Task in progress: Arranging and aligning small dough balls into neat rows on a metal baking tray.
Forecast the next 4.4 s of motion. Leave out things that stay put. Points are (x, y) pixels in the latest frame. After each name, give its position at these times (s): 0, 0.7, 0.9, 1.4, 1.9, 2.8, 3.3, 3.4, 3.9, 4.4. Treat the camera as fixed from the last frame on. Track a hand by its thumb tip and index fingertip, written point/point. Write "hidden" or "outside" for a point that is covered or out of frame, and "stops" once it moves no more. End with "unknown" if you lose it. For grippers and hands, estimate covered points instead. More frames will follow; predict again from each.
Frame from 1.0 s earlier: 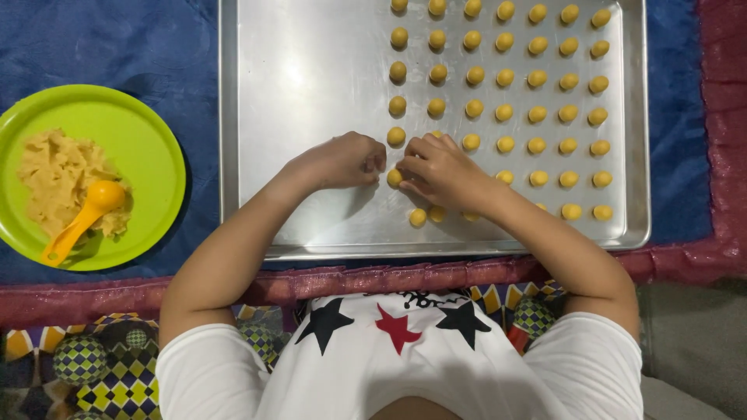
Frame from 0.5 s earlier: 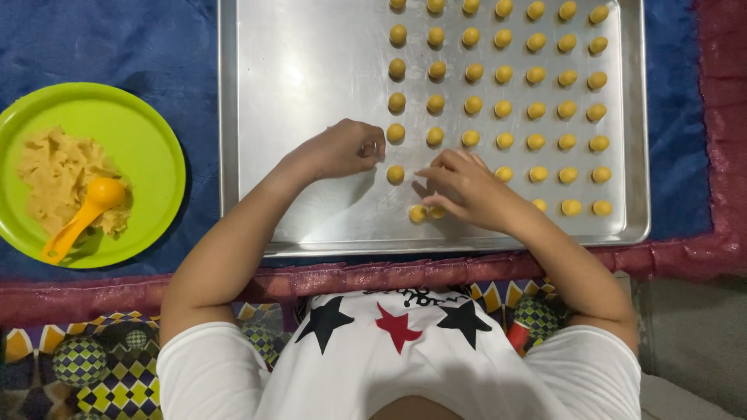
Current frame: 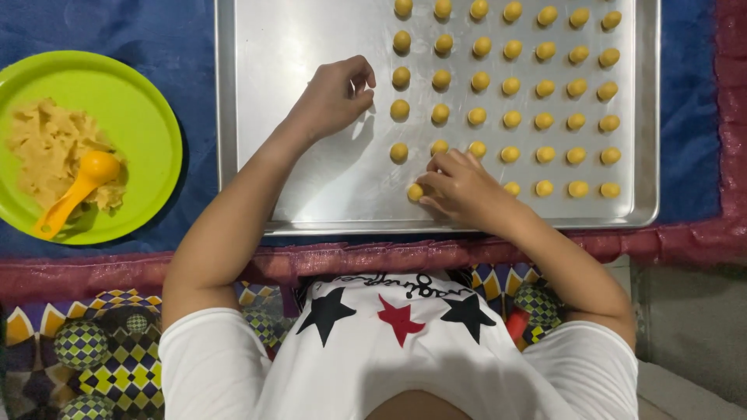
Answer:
metal baking tray: (437, 79) (437, 79) (437, 79) (437, 83) (457, 90) (477, 111) (464, 78) (463, 77) (473, 75) (473, 75)
small yellow dough ball: (399, 153) (401, 155) (404, 157) (602, 125) stops
small yellow dough ball: (416, 192) (569, 111) stops
small yellow dough ball: (399, 110) (399, 110) (399, 110) (399, 110) (399, 110) (399, 110) (399, 110) (399, 110) (445, 110) (492, 110)
left hand: (364, 96)/(370, 89) (389, 157)/(392, 149) (386, 157)/(390, 150) (391, 136)/(394, 116) (373, 66)/(378, 40) (337, 88)/(322, 93) (322, 129)/(309, 133) (323, 122)/(303, 109) (421, 111)/(422, 98) (419, 110)/(424, 86)
right hand: (425, 200)/(421, 183) (486, 171)/(478, 148) (489, 195)/(482, 179) (430, 225)/(433, 228) (511, 220)/(497, 210) (615, 130)/(626, 133) (593, 49)/(613, 43) (582, 53)/(619, 26) (463, 118)/(470, 100) (466, 123)/(471, 92)

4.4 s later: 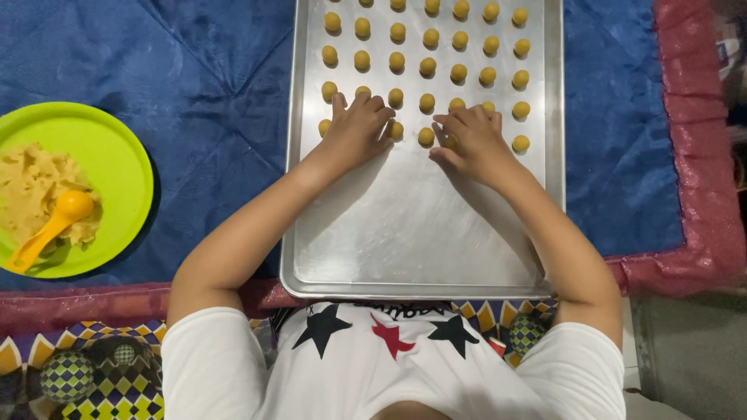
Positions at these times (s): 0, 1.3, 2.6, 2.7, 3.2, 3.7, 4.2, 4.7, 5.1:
metal baking tray: (426, 114) (426, 114) (426, 114) (426, 114) (426, 114) (422, 107) (506, 105) (522, 104) (524, 100)
small yellow dough ball: (512, 162) (512, 162) (492, 139) (491, 137) (574, 134) stops
small yellow dough ball: (452, 141) hidden (456, 136) (454, 134) (546, 133) stops
left hand: (387, 141)/(390, 120) (333, 137)/(332, 124) (440, 146)/(450, 118) (442, 145)/(449, 124) (444, 146)/(449, 104) (306, 114)/(295, 127) (414, 129)/(389, 129) (432, 133)/(404, 132) (435, 141)/(408, 138)
right hand: (431, 152)/(435, 124) (391, 123)/(384, 99) (490, 150)/(492, 126) (485, 147)/(488, 128) (500, 143)/(515, 112) (545, 163)/(556, 139) (626, 155)/(644, 119) (636, 151)/(649, 118) (621, 129)/(655, 92)

